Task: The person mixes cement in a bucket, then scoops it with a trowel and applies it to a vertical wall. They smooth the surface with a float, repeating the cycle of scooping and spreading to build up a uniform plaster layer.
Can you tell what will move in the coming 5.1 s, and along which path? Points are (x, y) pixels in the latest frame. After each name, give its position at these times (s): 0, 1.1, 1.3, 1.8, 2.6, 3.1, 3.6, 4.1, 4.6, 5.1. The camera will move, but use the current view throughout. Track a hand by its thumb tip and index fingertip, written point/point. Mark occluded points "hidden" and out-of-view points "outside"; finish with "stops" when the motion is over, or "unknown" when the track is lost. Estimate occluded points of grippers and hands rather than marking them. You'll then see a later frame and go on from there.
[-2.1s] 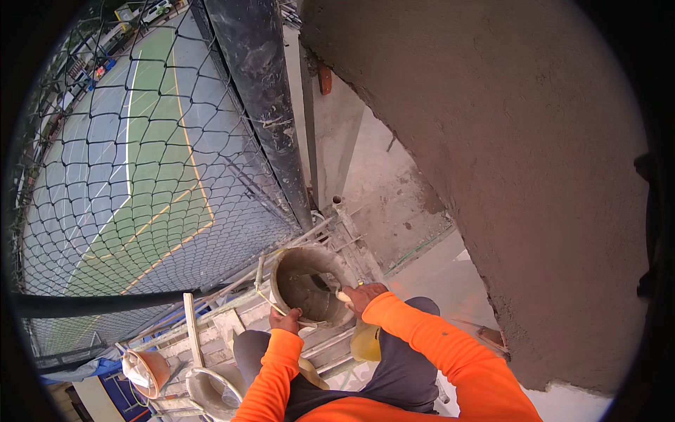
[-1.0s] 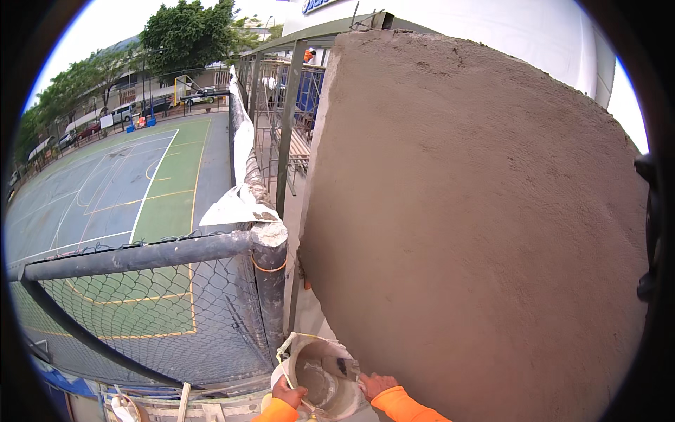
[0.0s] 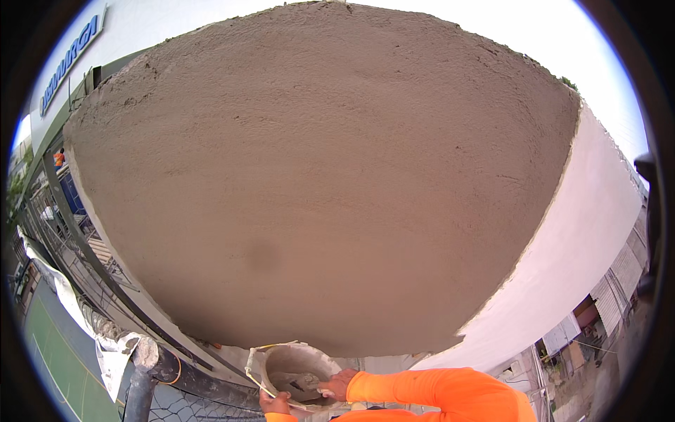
cement-stained bucket with yellow handle: (297, 376) (311, 381) (318, 380) (320, 377) (297, 386) (285, 387) (287, 392) (293, 387) (289, 392) (275, 392)
steel trowel with wooden handle: (313, 387) (318, 387) (334, 383) (344, 364) (305, 334) (56, 236) (269, 313) (314, 385) (268, 328) (71, 158)
left hand: (283, 393)/(271, 381) (298, 401)/(287, 390) (300, 400)/(290, 388) (310, 396)/(301, 384) (293, 402)/(279, 396) (287, 405)/(275, 400) (283, 405)/(270, 397) (287, 408)/(275, 398) (283, 407)/(269, 401) (281, 410)/(268, 406)
right hand: (329, 395)/(324, 389) (347, 385)/(343, 379) (347, 387)/(346, 385) (357, 374)/(356, 368) (332, 338)/(331, 325) (74, 230)/(82, 235) (281, 323)/(289, 317) (331, 382)/(328, 376) (287, 328)/(290, 316) (72, 146)/(77, 159)

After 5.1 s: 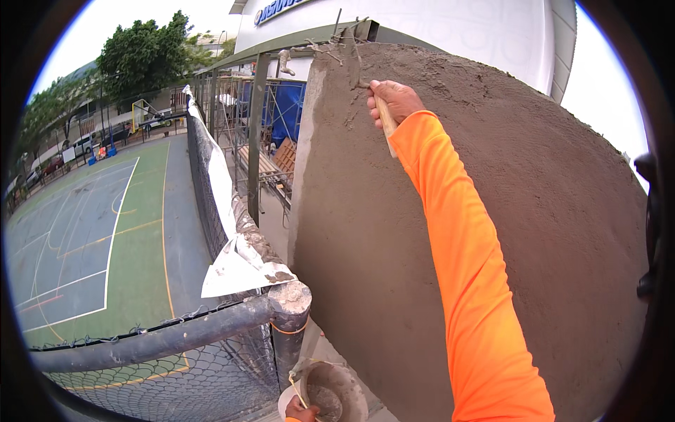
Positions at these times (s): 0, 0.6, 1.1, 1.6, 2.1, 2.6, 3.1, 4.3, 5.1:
cement-stained bucket with yellow handle: (327, 392) (333, 400) (349, 405) (330, 402) (324, 408) (353, 416) (354, 408) (320, 404) (328, 406)
steel trowel with wooden handle: (361, 84) (378, 405) (367, 413) (397, 315) (454, 241) (371, 414) (382, 400) (370, 403) (344, 410)
left hand: (315, 407)/(309, 396) (321, 412)/(320, 398) (325, 414)/(324, 400) (312, 410)/(307, 395) (306, 418)/(299, 404) outside/(330, 411) (330, 416)/(326, 403) (315, 411)/(311, 402) (305, 419)/(301, 406)
right hand: (370, 75)/(366, 91) (394, 411)/(399, 406) outside/(387, 421) (422, 332)/(431, 329) (460, 256)/(446, 263) (386, 421)/(389, 417) (397, 408)/(404, 403) (377, 405)/(385, 400) outside/(366, 418)

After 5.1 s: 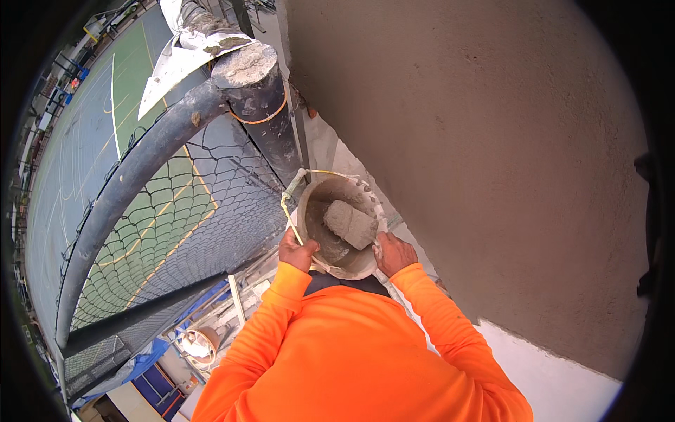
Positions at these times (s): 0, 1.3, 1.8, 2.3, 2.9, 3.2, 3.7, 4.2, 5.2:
cement-stained bucket with yellow handle: (337, 225) (247, 230) (241, 237) (250, 253) (262, 245) (258, 240) (257, 242) (262, 226) (265, 236)
steel trowel with wooden handle: (358, 230) hidden hidden (272, 78) (278, 239) (272, 233) outside hidden (288, 232)
left hand: (312, 244)/(306, 227) (240, 275)/(229, 267) (243, 280)/(230, 274) (248, 281)/(235, 273) (254, 271)/(240, 254) (249, 269)/(238, 258) (248, 265)/(238, 256) (253, 268)/(238, 265) (257, 264)/(248, 246)
right hand: (376, 249)/(382, 242) outside unknown

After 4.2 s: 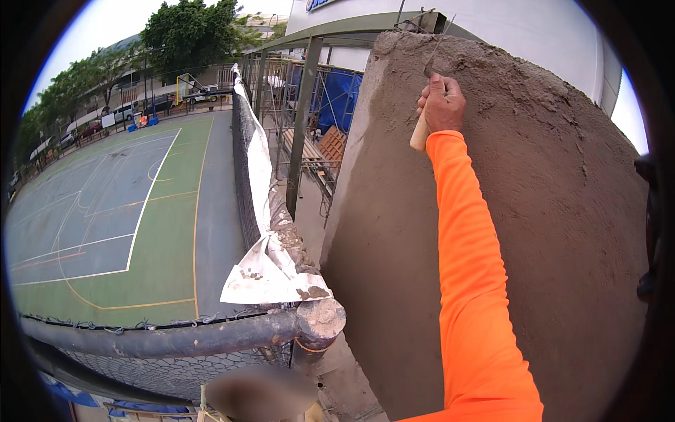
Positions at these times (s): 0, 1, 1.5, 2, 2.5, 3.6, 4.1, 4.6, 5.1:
cement-stained bucket with yellow handle: (262, 396) (275, 412) (270, 407) (262, 392) (264, 388) (291, 412) (283, 418) (286, 421) outside
steel trowel with wooden handle: (430, 79) (289, 411) (424, 341) (331, 81) (372, 110) (302, 415) (416, 301) outside outside
left hand: outside/(228, 416) outside/(257, 413) (252, 418)/(244, 405) outside/(229, 420) outside/(236, 419) outside/(263, 405) outside/(252, 407) outside/(261, 417) outside/(290, 421)
right hand: (428, 77)/(422, 87) (307, 419)/(310, 414) (442, 361)/(458, 359) (348, 74)/(351, 90) (376, 106)/(371, 113) outside/(323, 419) (449, 323)/(443, 319) outside outside

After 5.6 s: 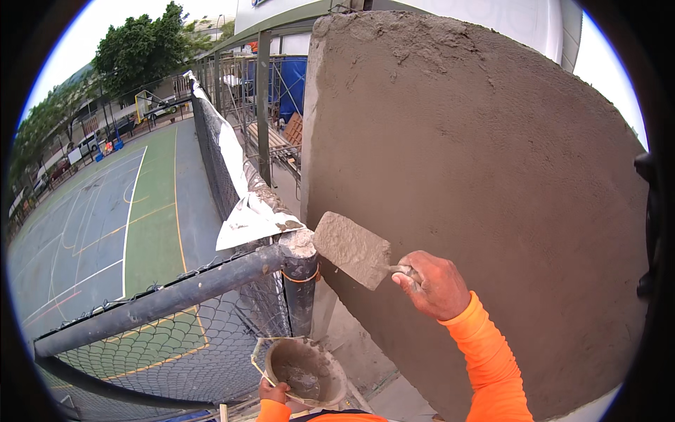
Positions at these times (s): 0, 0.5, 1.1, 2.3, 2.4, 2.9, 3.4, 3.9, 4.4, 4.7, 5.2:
cement-stained bucket with yellow handle: (304, 373) (280, 382) (332, 364) (284, 388) (296, 388) (322, 383) (315, 380) (298, 383) (298, 387) (309, 387) (330, 389)
steel trowel with wooden handle: (368, 258) (417, 113) (346, 369) (352, 345) (326, 387) (331, 385) (329, 386) (393, 209) (414, 340) (352, 399) (344, 394)
left hand: (285, 387)/(277, 372) (264, 396)/(255, 385) (314, 379)/(311, 367) (261, 395)/(257, 382) (271, 398)/(268, 386) (297, 390)/(298, 372) (290, 388)/(290, 369) (274, 388)/(271, 374) (280, 394)/(277, 380) (289, 395)/(291, 381) (306, 394)/(310, 380)
right hand: (396, 280)/(405, 272) (419, 120)/(413, 130) (359, 377)/(360, 370) (368, 333)/(369, 335) (340, 395)/(346, 392) (345, 400)/(347, 393) (342, 400)/(348, 395) (424, 226)/(421, 234) (417, 343)/(418, 346) (368, 416)/(372, 409) (360, 412)/(363, 406)

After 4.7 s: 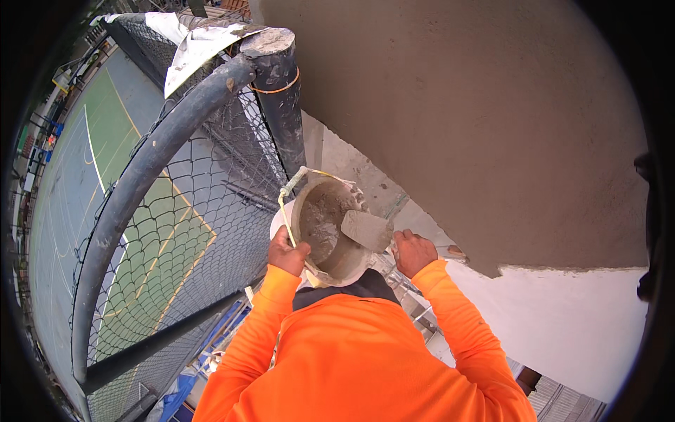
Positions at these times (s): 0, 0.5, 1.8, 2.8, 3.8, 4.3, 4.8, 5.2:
cement-stained bucket with yellow handle: (325, 229) (349, 224) (322, 225) (346, 222) (321, 235) (336, 223) (297, 238) (294, 241)
steel trowel with wooden handle: (374, 233) (364, 228) hidden (386, 221) (348, 245) (358, 221) hidden outside
left hand: (306, 246)/(303, 228) (324, 239)/(324, 219) (292, 238)/(287, 223) (313, 227)/(311, 211) (297, 248)/(291, 232) (309, 235)/(304, 220) (282, 256)/(272, 242) (280, 260)/(268, 247)

